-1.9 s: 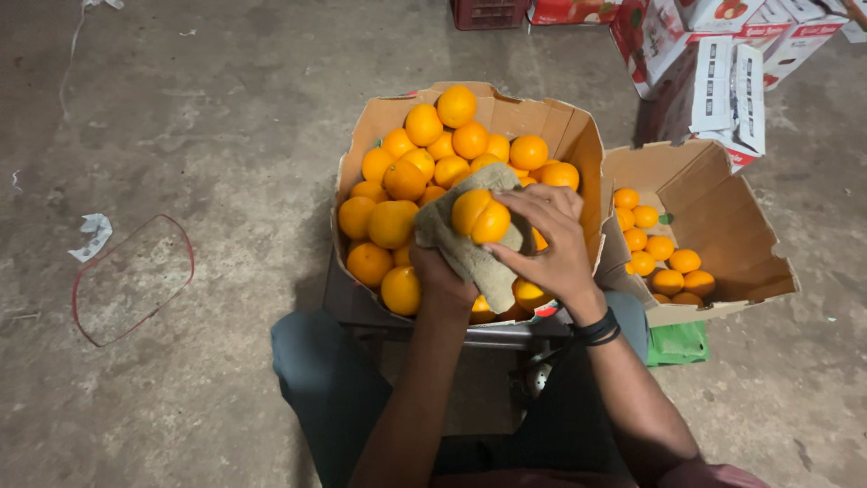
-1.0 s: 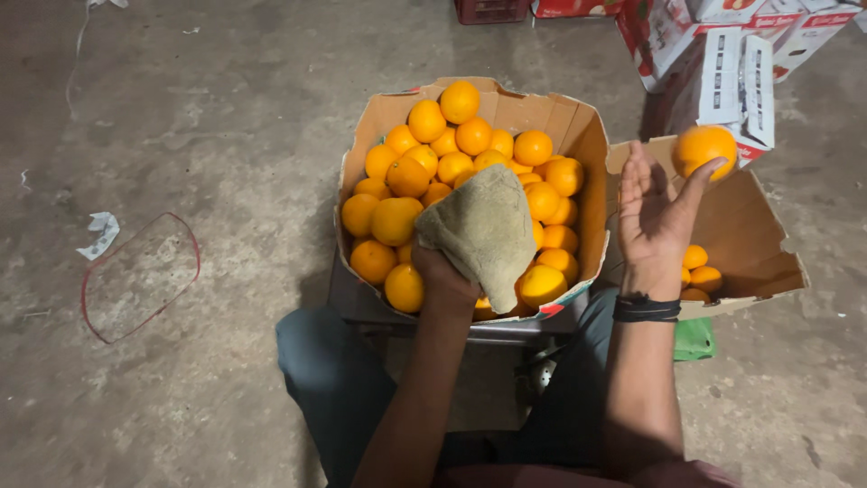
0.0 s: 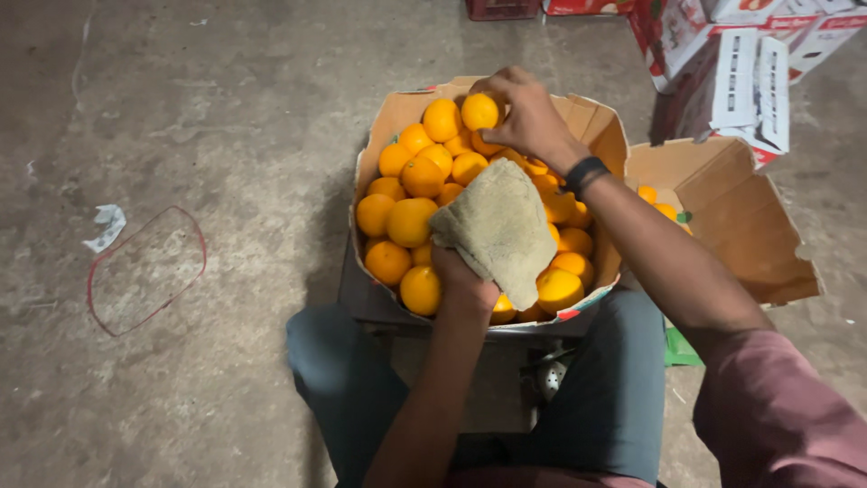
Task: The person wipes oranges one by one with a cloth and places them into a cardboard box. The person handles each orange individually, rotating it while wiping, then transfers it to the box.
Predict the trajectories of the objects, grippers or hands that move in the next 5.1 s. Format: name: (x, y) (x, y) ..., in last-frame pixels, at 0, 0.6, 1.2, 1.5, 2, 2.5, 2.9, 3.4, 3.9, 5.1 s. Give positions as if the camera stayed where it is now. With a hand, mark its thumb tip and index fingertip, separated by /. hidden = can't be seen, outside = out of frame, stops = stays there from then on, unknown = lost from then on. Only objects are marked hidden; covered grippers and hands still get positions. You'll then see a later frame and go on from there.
grey-green cloth: (499, 230) (503, 255) (504, 251) (510, 264) (503, 259) (503, 261) (501, 263) (503, 258) (501, 254) (496, 261)
orange: (480, 111) (505, 198) (498, 200) (506, 206) (512, 217) (511, 231) (511, 234) (512, 218) (510, 222) (510, 233)
left hand: (447, 208)/(485, 190) (457, 207)/(493, 191) (456, 205)/(497, 187) (468, 206)/(500, 198) (463, 206)/(498, 191) (462, 209)/(497, 193) (463, 212)/(494, 198) (461, 208)/(496, 190) (456, 211)/(491, 194) (446, 217)/(479, 199)
right hand: (485, 135)/(477, 91) (509, 229)/(520, 175) (515, 246)/(514, 190) (507, 235)/(509, 181) (509, 251)/(520, 196) (510, 208)/(532, 213) (506, 263)/(503, 207) (512, 229)/(523, 192) (517, 227)/(519, 194) (510, 239)/(512, 205)

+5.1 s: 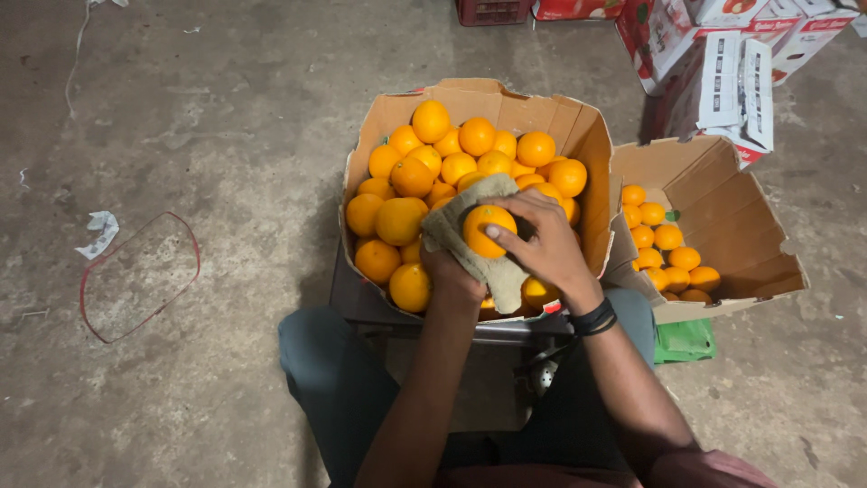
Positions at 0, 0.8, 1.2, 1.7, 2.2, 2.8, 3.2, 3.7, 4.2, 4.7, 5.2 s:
grey-green cloth: (478, 259) (472, 248) (474, 258) (478, 257) (475, 256) (474, 251) (477, 258) (470, 247) (469, 244) (470, 241) (473, 252)
orange: (489, 230) (493, 214) (493, 236) (482, 221) (481, 218) (481, 212) (486, 239) (482, 213) (487, 207) (482, 197) (484, 223)
right hand: (487, 236)/(489, 203) (488, 231)/(498, 186) (482, 250)/(485, 206) (478, 248)/(485, 198) (477, 246)/(483, 191) (480, 242)/(491, 191) (498, 229)/(494, 211) (477, 240)/(492, 189) (486, 234)/(496, 185) (494, 215)/(504, 176) (498, 217)/(496, 197)

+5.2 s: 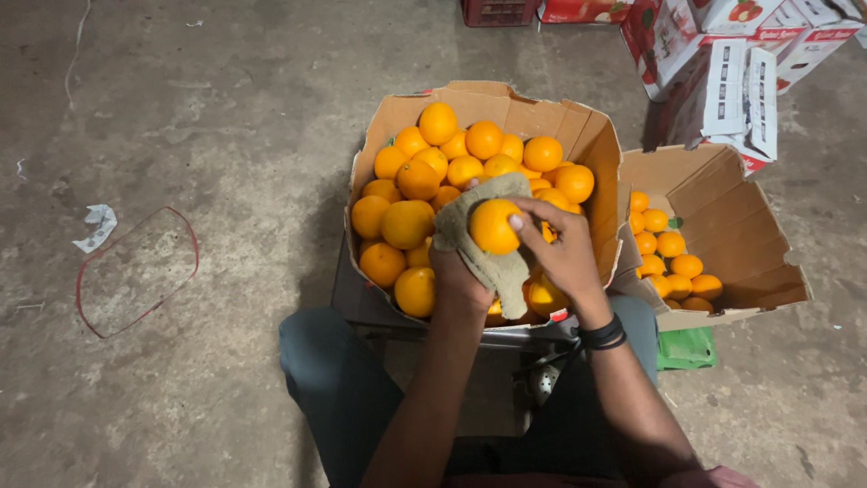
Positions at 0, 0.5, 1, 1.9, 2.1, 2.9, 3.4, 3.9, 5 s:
orange: (497, 226) (494, 236) (497, 220) (500, 232) (510, 214) (495, 218) (496, 218) (494, 212) (496, 227)
left hand: (450, 206)/(474, 185) (440, 211)/(466, 189) (441, 214)/(465, 191) (442, 215)/(468, 190) (439, 217)/(466, 190) (439, 218)/(464, 194) (436, 215)/(464, 192) stops
right hand: (513, 221)/(510, 200) (504, 243)/(495, 205) (494, 246)/(504, 196) (508, 235)/(500, 197) (508, 214)/(519, 182) (489, 247)/(495, 197) (503, 231)/(511, 191) (500, 234)/(508, 189) (520, 228)/(523, 189)

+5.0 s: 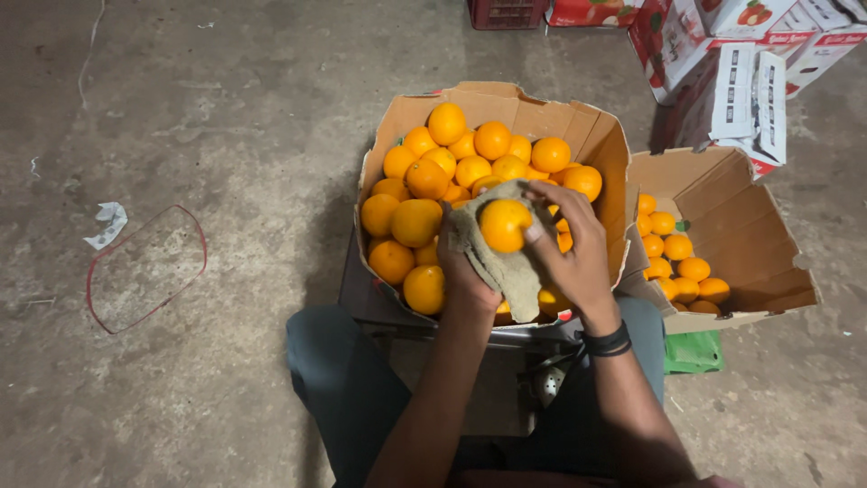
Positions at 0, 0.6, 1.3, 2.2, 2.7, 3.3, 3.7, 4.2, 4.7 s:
grey-green cloth: (499, 260) (496, 255) (496, 254) (486, 254) (500, 241) (516, 226) (521, 224) (498, 251) (496, 265)
orange: (505, 225) (504, 213) (508, 214) (512, 242) (693, 222) stops
orange: (425, 290) (425, 290) (425, 290) (425, 290) (425, 290) (425, 288) (422, 283) (504, 215) (503, 242)
left hand: (442, 209)/(484, 193) (441, 210)/(480, 189) (445, 210)/(480, 190) (444, 216)/(475, 194) (448, 214)/(477, 192) (473, 258)/(456, 239) (468, 226)/(474, 200) (449, 212)/(497, 187) (446, 216)/(491, 202)
right hand: (529, 226)/(533, 187) (502, 242)/(524, 186) (501, 245)/(515, 193) (517, 246)/(513, 215) (680, 186)/(628, 148) (443, 307)/(414, 276) (435, 303)/(410, 261) (517, 241)/(516, 189) (510, 248)/(504, 214)

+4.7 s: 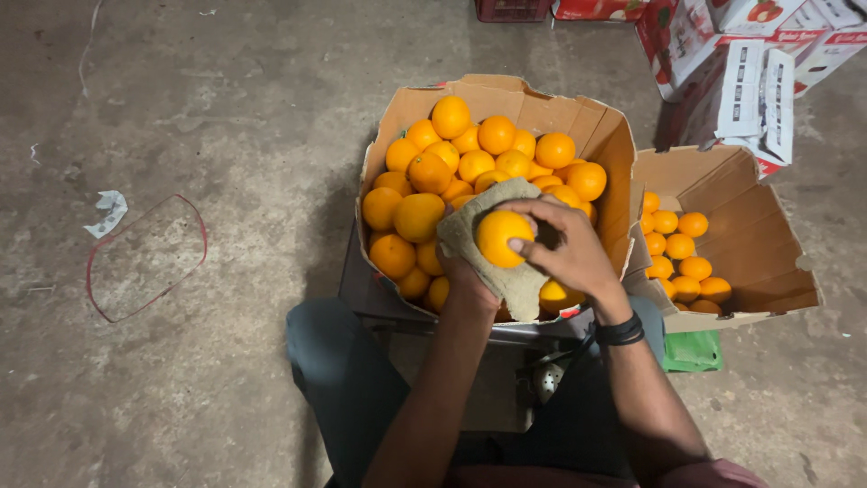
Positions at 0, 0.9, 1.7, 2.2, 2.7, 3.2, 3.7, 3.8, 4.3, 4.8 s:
orange: (504, 239) (505, 218) (505, 224) (508, 240) (508, 225) (515, 237) (515, 243) (514, 241) (510, 217) (501, 208)
left hand: (447, 212)/(492, 198) (438, 215)/(481, 192) (443, 215)/(484, 195) (457, 209)/(490, 196) (445, 214)/(480, 195) (446, 214)/(486, 197) (451, 212)/(495, 196) (451, 211)/(495, 193) (439, 211)/(486, 188) (441, 203)/(478, 186)
right hand: (511, 245)/(506, 210) (530, 220)/(528, 190) (512, 239)/(520, 193) (514, 254)/(508, 215) (497, 249)/(505, 196) (521, 236)/(527, 189) (508, 241)/(513, 220) (516, 227)/(520, 219) (521, 238)/(522, 195) (498, 243)/(509, 187)

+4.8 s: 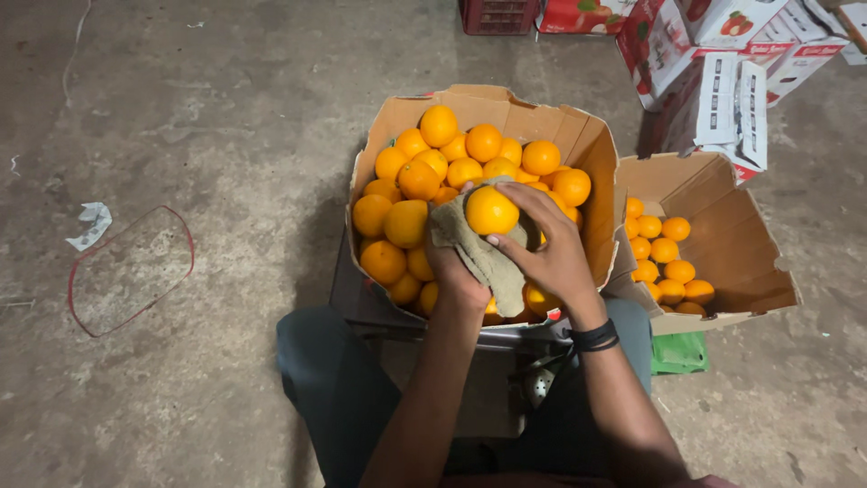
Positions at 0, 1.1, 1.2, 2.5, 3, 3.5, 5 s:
orange: (492, 210) (506, 242) (503, 218) (503, 234) (501, 236) (496, 220) (504, 215)
left hand: (433, 207)/(468, 189) (453, 208)/(479, 183) (454, 206)/(482, 187) (457, 210)/(482, 197) (455, 211)/(476, 199) (452, 207)/(476, 195) (448, 214)/(481, 201)
right hand: (489, 244)/(499, 189) (520, 239)/(506, 209) (523, 216)/(521, 188) (501, 242)/(501, 202) (498, 256)/(496, 202) (494, 249)/(502, 196) (499, 241)/(511, 195)

